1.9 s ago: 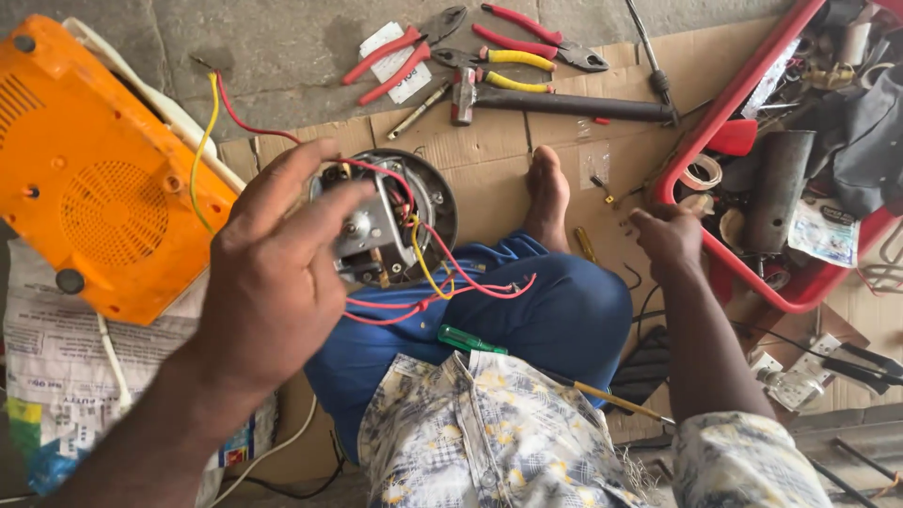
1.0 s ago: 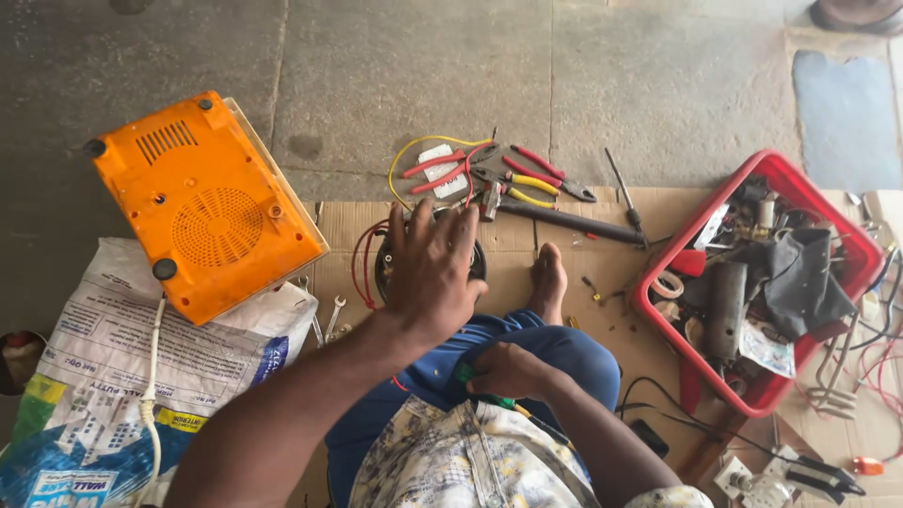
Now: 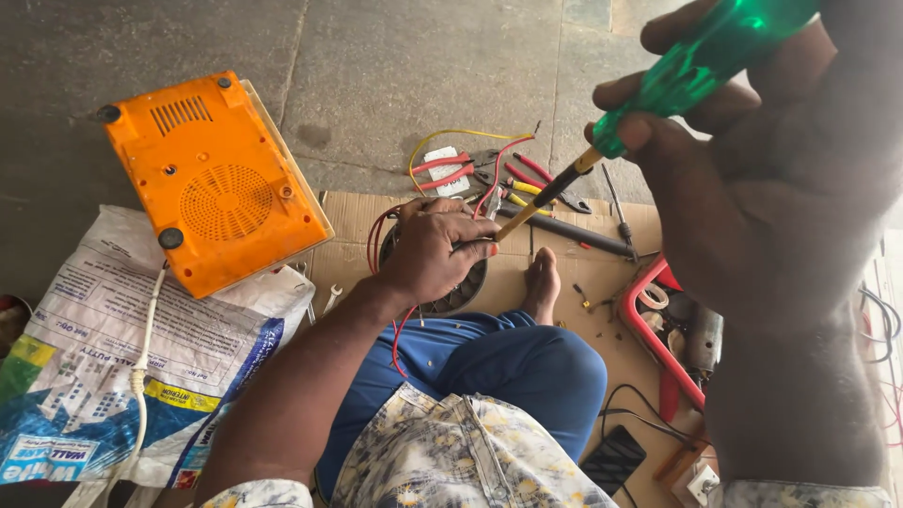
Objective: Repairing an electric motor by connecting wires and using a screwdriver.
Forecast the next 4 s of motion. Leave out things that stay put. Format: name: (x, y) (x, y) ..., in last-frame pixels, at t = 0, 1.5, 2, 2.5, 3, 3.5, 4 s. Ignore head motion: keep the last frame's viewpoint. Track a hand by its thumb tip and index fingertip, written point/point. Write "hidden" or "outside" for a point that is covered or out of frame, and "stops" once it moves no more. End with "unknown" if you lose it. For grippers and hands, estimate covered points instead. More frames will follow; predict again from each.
electric motor with red and yellow wires: (433, 260) (434, 261) (436, 259) (445, 257) (447, 251) (450, 253) (445, 248)
green-handled screwdriver: (621, 124) (549, 164) (557, 126) (569, 136) (580, 134) (548, 181) (579, 127)
left hand: (494, 255)/(495, 229) (500, 250)/(493, 231) (493, 272)/(490, 211) (472, 273)/(446, 205) (475, 267)/(454, 209) (476, 267)/(457, 209) (477, 271)/(456, 198)
right hand: (647, 144)/(737, 58) outside/(600, 77) outside/(634, 16) outside/(659, 36) (719, 4)/(662, 81) (712, 27)/(630, 107) (679, 75)/(666, 5)

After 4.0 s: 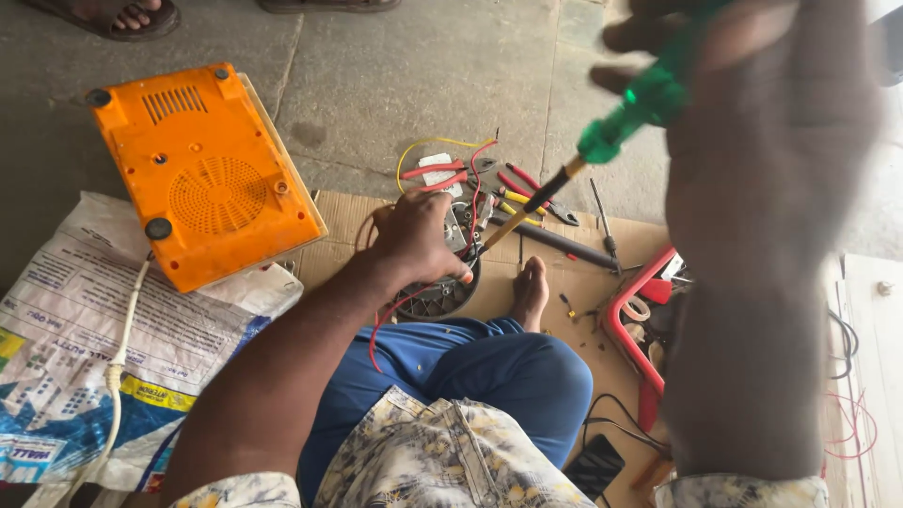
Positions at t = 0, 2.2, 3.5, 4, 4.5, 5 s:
electric motor with red and yellow wires: (436, 255) (431, 233) (377, 267) (377, 267) (433, 269) (440, 273)
green-handled screwdriver: (600, 141) (685, 184) (590, 253) (572, 230) (507, 256) (561, 271)
left hand: (469, 280)/(450, 205) (494, 283)/(465, 184) (503, 286)/(518, 268) (494, 284)/(520, 268) (486, 271)/(451, 191) (477, 271)/(467, 210)
right hand: (708, 94)/(696, 24) (757, 202)/(734, 147) (614, 256)/(621, 178) (591, 234)/(612, 152) (579, 216)/(602, 151) (736, 198)/(675, 231)

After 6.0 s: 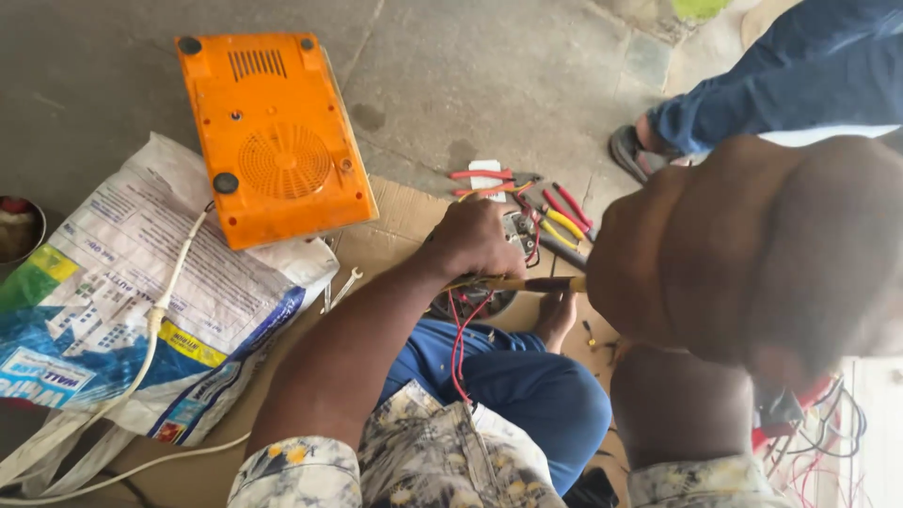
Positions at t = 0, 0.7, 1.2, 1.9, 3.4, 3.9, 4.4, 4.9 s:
electric motor with red and yellow wires: (480, 261) (457, 245) stops
green-handled screwdriver: (571, 284) (595, 256) (550, 179) (576, 202) (578, 164) (622, 240) (684, 238) (601, 242)
left hand: (519, 275)/(517, 215) (505, 270)/(545, 213) (532, 249)/(482, 234) (512, 262)/(486, 242) (458, 293)/(448, 286) (458, 278)/(453, 271) (451, 272)/(447, 275) (521, 299)/(526, 294)
right hand: (819, 269)/(759, 214) (686, 226)/(650, 167) (489, 241)/(518, 195) (484, 257)/(514, 220) (497, 254)/(504, 203) (504, 273)/(514, 241) (534, 269)/(541, 232) (594, 300)/(599, 289)

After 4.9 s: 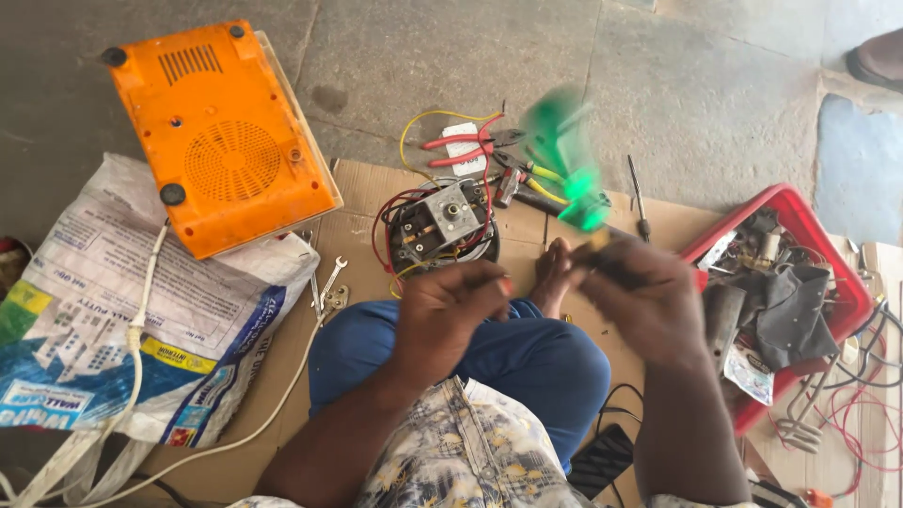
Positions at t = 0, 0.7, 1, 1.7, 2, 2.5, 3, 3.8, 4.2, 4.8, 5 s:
green-handled screwdriver: (584, 209) (618, 230) (607, 286) (519, 359) (419, 334) (471, 316) (463, 306) (583, 176) (701, 141) (678, 133) (671, 134)
left hand: (501, 287)/(507, 280) (571, 292)/(573, 288) (528, 301)/(524, 287) (524, 375)/(516, 332) (430, 354)/(423, 333) (471, 342)/(474, 304) (470, 329)/(464, 291) (584, 238)/(573, 176) (517, 244)/(526, 220) (508, 234)/(517, 215) (509, 235)/(516, 216)
right hand: (585, 273)/(588, 260) (599, 279)/(606, 269) (605, 324)/(614, 320) (559, 375)/(550, 359) (608, 355)/(598, 342) (846, 326)/(818, 315) (663, 263)/(664, 254) (602, 241)/(613, 141) (709, 139)/(872, 6) (690, 131)/(819, 25) (684, 131)/(806, 28)

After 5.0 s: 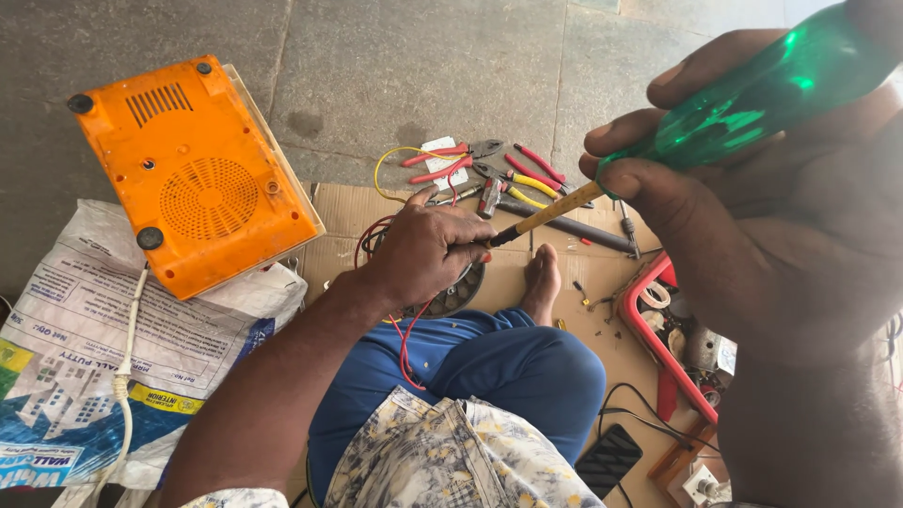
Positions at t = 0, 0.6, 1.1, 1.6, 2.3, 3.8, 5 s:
electric motor with red and yellow wires: (432, 264) (427, 257) (419, 262) (410, 259) (412, 260) (437, 266) (432, 298)
green-handled screwdriver: (621, 172) (575, 145) (561, 121) (598, 80) (580, 84) (548, 119) (506, 156)
left hand: (487, 259)/(493, 239) (498, 246)/(498, 228) (495, 237)/(476, 234) (493, 233)/(481, 224) (500, 240)/(484, 221) (499, 231)/(513, 189) (450, 274)/(443, 250)
right hand: (633, 169)/(736, 67) (724, 42)/(655, 34) (617, 49)/(574, 88) (572, 229)/(559, 237) (664, 54)/(630, 101) (514, 213)/(524, 144) (526, 240)/(531, 177)

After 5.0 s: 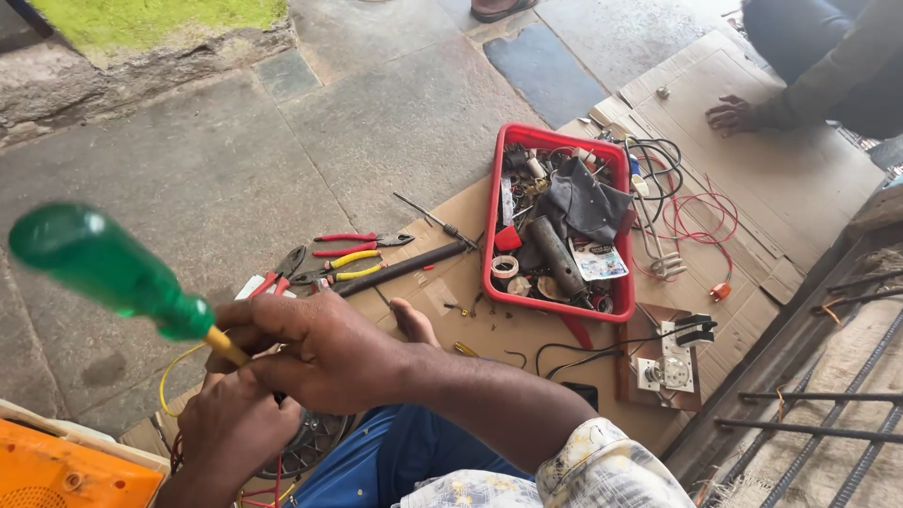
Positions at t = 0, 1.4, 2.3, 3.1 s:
electric motor with red and yellow wires: (289, 430) (283, 410) (269, 396) (256, 418)
green-handled screwdriver: (183, 316) (424, 451) (444, 476) (444, 476)
left hand: (289, 398)/(272, 380) (264, 413)/(264, 392) (354, 440)/(324, 419) (173, 461)/(204, 438)
right hand: (246, 376)/(207, 324) (506, 460)/(473, 458) (482, 317)/(480, 314) (495, 330)/(504, 324)

